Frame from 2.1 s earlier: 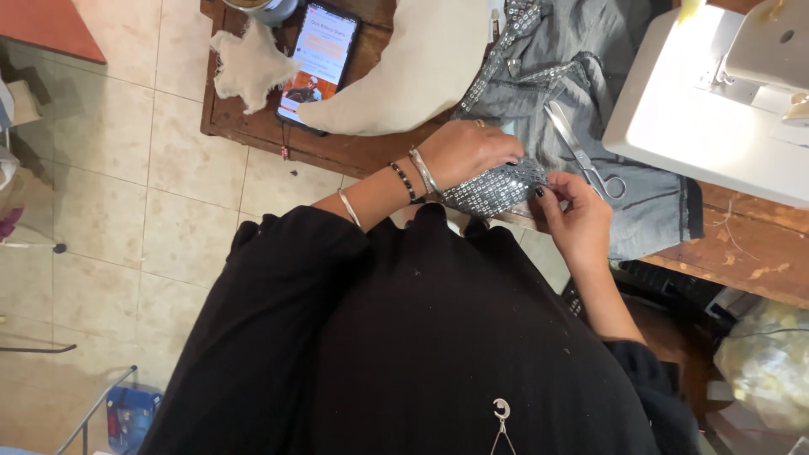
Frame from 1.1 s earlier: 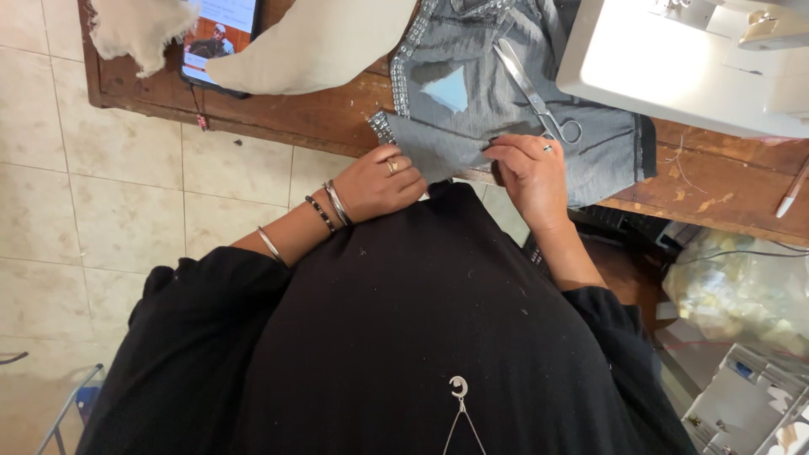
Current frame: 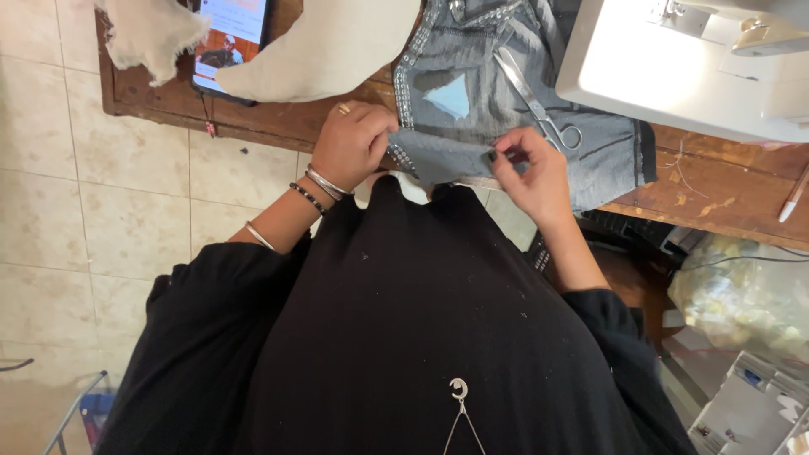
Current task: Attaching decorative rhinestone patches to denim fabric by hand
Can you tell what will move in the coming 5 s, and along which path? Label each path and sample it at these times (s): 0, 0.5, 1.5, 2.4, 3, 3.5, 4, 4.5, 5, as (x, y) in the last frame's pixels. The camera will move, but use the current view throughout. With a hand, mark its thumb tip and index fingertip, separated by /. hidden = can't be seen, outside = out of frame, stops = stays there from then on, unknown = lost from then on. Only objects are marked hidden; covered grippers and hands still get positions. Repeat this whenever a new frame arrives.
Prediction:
grey rhinestone-studded fabric piece: (439, 157) (442, 147) (425, 142) (426, 142) (444, 118) (448, 140) (432, 130) (426, 135) (441, 149)
light blue patch: (449, 97) (449, 97) (384, 155) (427, 190) (441, 135) (443, 128) hidden hidden hidden
left hand: (385, 129)/(394, 129) (384, 121)/(395, 122) (380, 168)/(375, 145) (414, 188)/(418, 171) (433, 150)/(426, 143) (434, 146)/(425, 140) (436, 147)/(420, 140) (424, 147)/(419, 140) (434, 124)/(449, 121)
right hand: (493, 157)/(499, 147) (504, 137)/(516, 125) (437, 176)/(440, 172) (461, 132)/(461, 123) (472, 105)/(467, 102) (468, 108)/(464, 103) (439, 145)/(437, 143) (439, 152)/(430, 152) (463, 152)/(449, 145)

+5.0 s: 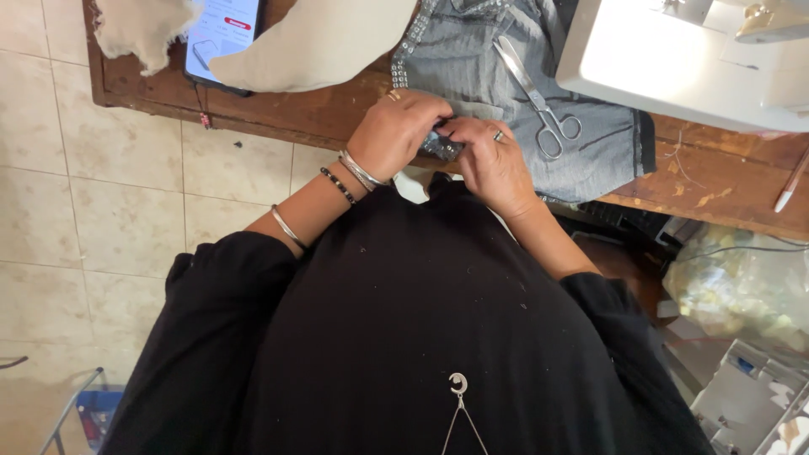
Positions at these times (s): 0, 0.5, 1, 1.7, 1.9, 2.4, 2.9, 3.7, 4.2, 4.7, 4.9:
grey rhinestone-studded fabric piece: (441, 139) (457, 128) (463, 125) (453, 136) (456, 136) (453, 137) (463, 129) (425, 125) (427, 120) (426, 104) (438, 106)
light blue patch: hidden hidden hidden hidden hidden hidden hidden hidden hidden (432, 142) (401, 112)
left hand: (434, 114)/(449, 111) (443, 129)/(438, 136) (442, 134)/(440, 135) (439, 150)/(444, 130) (449, 135)/(443, 128) (444, 121)/(431, 129) (443, 133)/(441, 129) (412, 143)/(397, 130) (435, 129)/(414, 117) (414, 150)/(410, 139) (394, 135)/(380, 126)
right hand: (464, 142)/(450, 135) (425, 163)/(436, 147) (439, 147)/(445, 146) (470, 142)/(476, 134) (471, 121)/(473, 123) (447, 154)/(458, 146) (439, 169)/(443, 154) (445, 129)/(446, 111) (446, 115)/(440, 110) (469, 68)/(469, 66) (468, 64)/(467, 57)

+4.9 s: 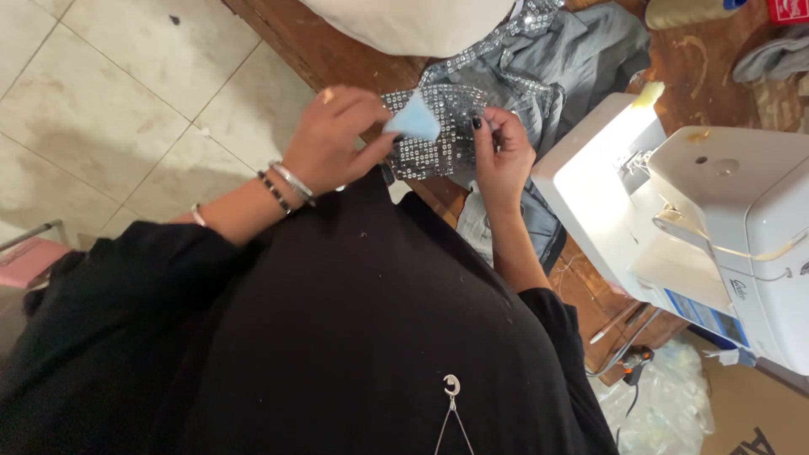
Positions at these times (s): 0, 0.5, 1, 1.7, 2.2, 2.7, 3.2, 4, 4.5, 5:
grey rhinestone-studded fabric piece: (440, 134) (430, 121) (414, 126) (405, 142) (404, 137) (404, 129) (421, 138) (426, 143) (421, 137) (416, 133)
light blue patch: (415, 119) (424, 151) (421, 154) hidden hidden hidden hidden hidden hidden hidden
left hand: (396, 133)/(389, 117) (412, 166)/(400, 166) (414, 165)/(398, 167) (386, 178)/(383, 172) (401, 179)/(391, 180) (417, 173)/(414, 163) (428, 169)/(432, 162) (422, 157)/(425, 154) (419, 165)/(427, 159) (422, 167)/(428, 157)
right hand: (483, 119)/(485, 113) (474, 134)/(478, 128) (447, 164)/(448, 165) (419, 171)/(419, 159) (417, 168)/(413, 159) (425, 168)/(420, 156) (445, 188)/(449, 190) (445, 182)/(446, 186) (442, 177)/(444, 177) (437, 176)/(442, 177)

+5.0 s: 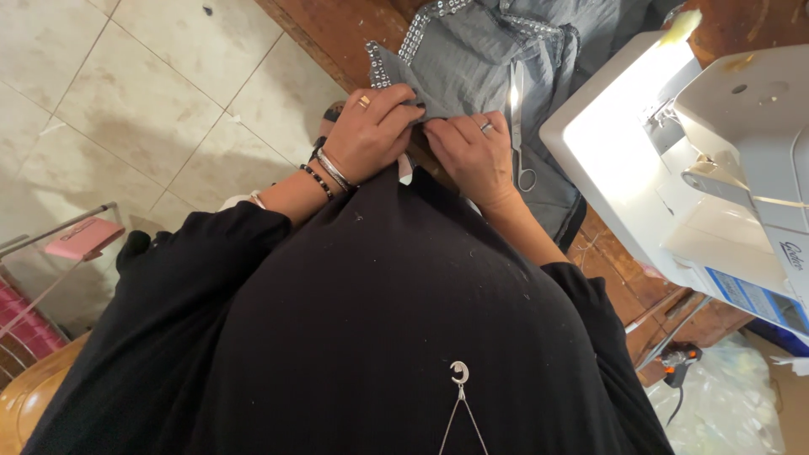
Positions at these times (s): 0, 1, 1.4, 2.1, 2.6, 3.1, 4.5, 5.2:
grey rhinestone-studded fabric piece: (402, 81) (393, 78) (393, 90) (397, 90) (395, 90) (396, 85) (440, 100) (435, 110)
left hand: (412, 121)/(419, 110) (410, 121)/(417, 112) (383, 137)/(373, 109) (395, 130)/(387, 125) (397, 145)/(377, 117) (402, 114)/(404, 109) (411, 100)/(414, 90) (427, 152)/(422, 102)
right hand: (425, 128)/(431, 129) (431, 109)/(429, 106) (428, 110)/(423, 108) (428, 114)/(422, 106) (431, 115)/(424, 105) (428, 117)/(424, 104) (473, 118)/(477, 96) (466, 144)/(469, 137)

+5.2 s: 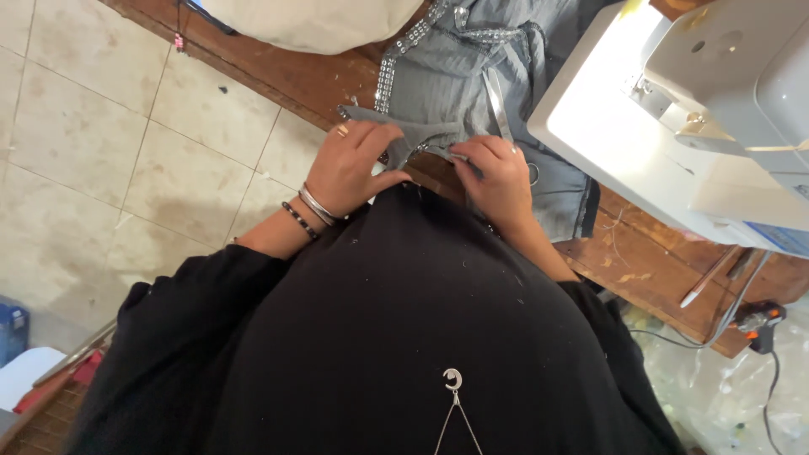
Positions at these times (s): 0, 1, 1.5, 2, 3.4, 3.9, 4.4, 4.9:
grey rhinestone-studded fabric piece: (415, 135) (423, 115) (432, 126) (416, 121) (414, 114) (404, 117) (407, 128) (400, 125)
light blue patch: hidden (402, 116) (427, 100) (472, 17) stops
left hand: (415, 175)/(400, 132) (396, 71)/(413, 67) (426, 116)/(444, 80) (391, 142)/(403, 123) (391, 109)/(398, 87) (372, 116)/(378, 96) (379, 168)/(383, 160) (360, 123)/(359, 129)
right hand: (453, 157)/(453, 151) (476, 101)/(478, 95) (397, 171)/(398, 155) (420, 183)/(417, 182) (443, 133)/(446, 118) (439, 129)/(442, 119) (434, 159)/(432, 155) (440, 130)/(437, 127)

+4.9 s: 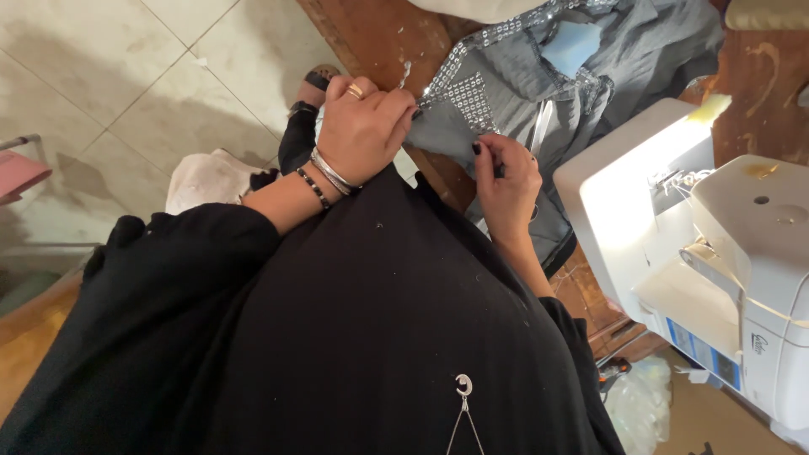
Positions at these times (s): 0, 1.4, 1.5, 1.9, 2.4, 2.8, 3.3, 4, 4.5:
grey rhinestone-studded fabric piece: (449, 124) (439, 122) (439, 121) (432, 109) (439, 115) (429, 121) (411, 102) (441, 76) (420, 75)
light blue patch: (571, 47) (571, 47) (571, 47) (571, 47) (571, 47) (571, 47) (571, 47) (456, 114) (435, 102)
left hand: (410, 104)/(405, 109) (374, 117)/(370, 103) (392, 117)/(370, 105) (386, 118)/(373, 107) (434, 130)/(428, 159) (423, 103)/(414, 97) (430, 97)/(402, 70) (437, 39)/(446, 79) (406, 45)/(441, 72)
right hand: (483, 147)/(482, 142) (480, 151)/(483, 142) (482, 150)/(487, 141) (421, 128)/(414, 122) (424, 137)/(433, 140) (509, 176)/(517, 165) (526, 194)/(534, 183) (459, 137)/(491, 88) (438, 114)/(469, 81)

